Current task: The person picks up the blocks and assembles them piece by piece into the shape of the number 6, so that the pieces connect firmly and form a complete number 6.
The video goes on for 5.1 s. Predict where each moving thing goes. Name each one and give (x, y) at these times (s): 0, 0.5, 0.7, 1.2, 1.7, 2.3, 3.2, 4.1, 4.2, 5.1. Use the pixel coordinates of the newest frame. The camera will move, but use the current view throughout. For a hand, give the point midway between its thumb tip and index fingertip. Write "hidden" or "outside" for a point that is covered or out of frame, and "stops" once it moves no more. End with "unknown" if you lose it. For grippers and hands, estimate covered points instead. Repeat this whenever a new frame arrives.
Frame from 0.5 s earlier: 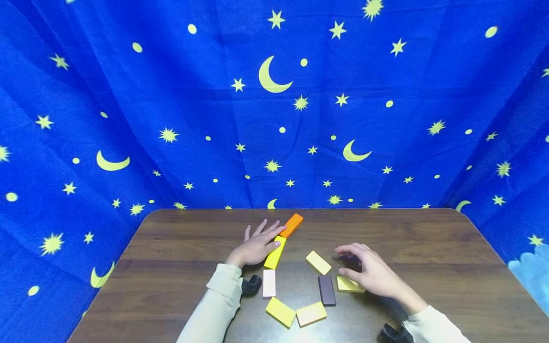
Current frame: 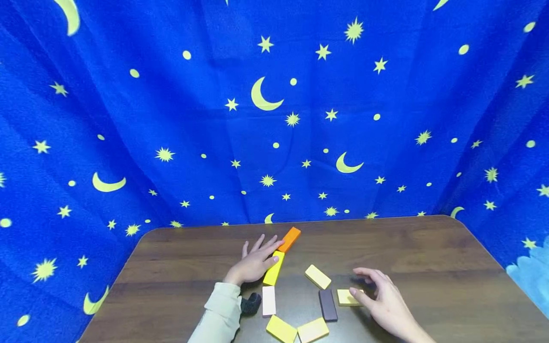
pale yellow rectangular block: (351, 297) (351, 297) (351, 297) (351, 295) (351, 295) (350, 295) (355, 294) (354, 289) (353, 287) (328, 273)
right hand: (349, 281) (347, 294) (343, 298) (341, 297) (336, 295) (343, 293) (350, 295) (348, 288) (347, 286) (322, 273)

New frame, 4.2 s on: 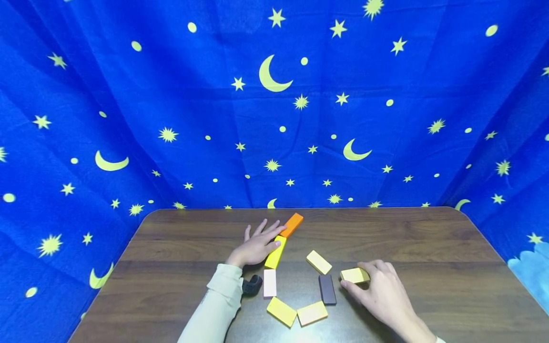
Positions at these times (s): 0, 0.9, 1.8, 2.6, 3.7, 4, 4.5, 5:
pale yellow rectangular block: (354, 275) (330, 261) (305, 252) (294, 252) (291, 256) stops
right hand: (348, 274) (324, 261) (299, 253) (287, 252) (285, 259) (287, 259) (288, 258) (303, 247)

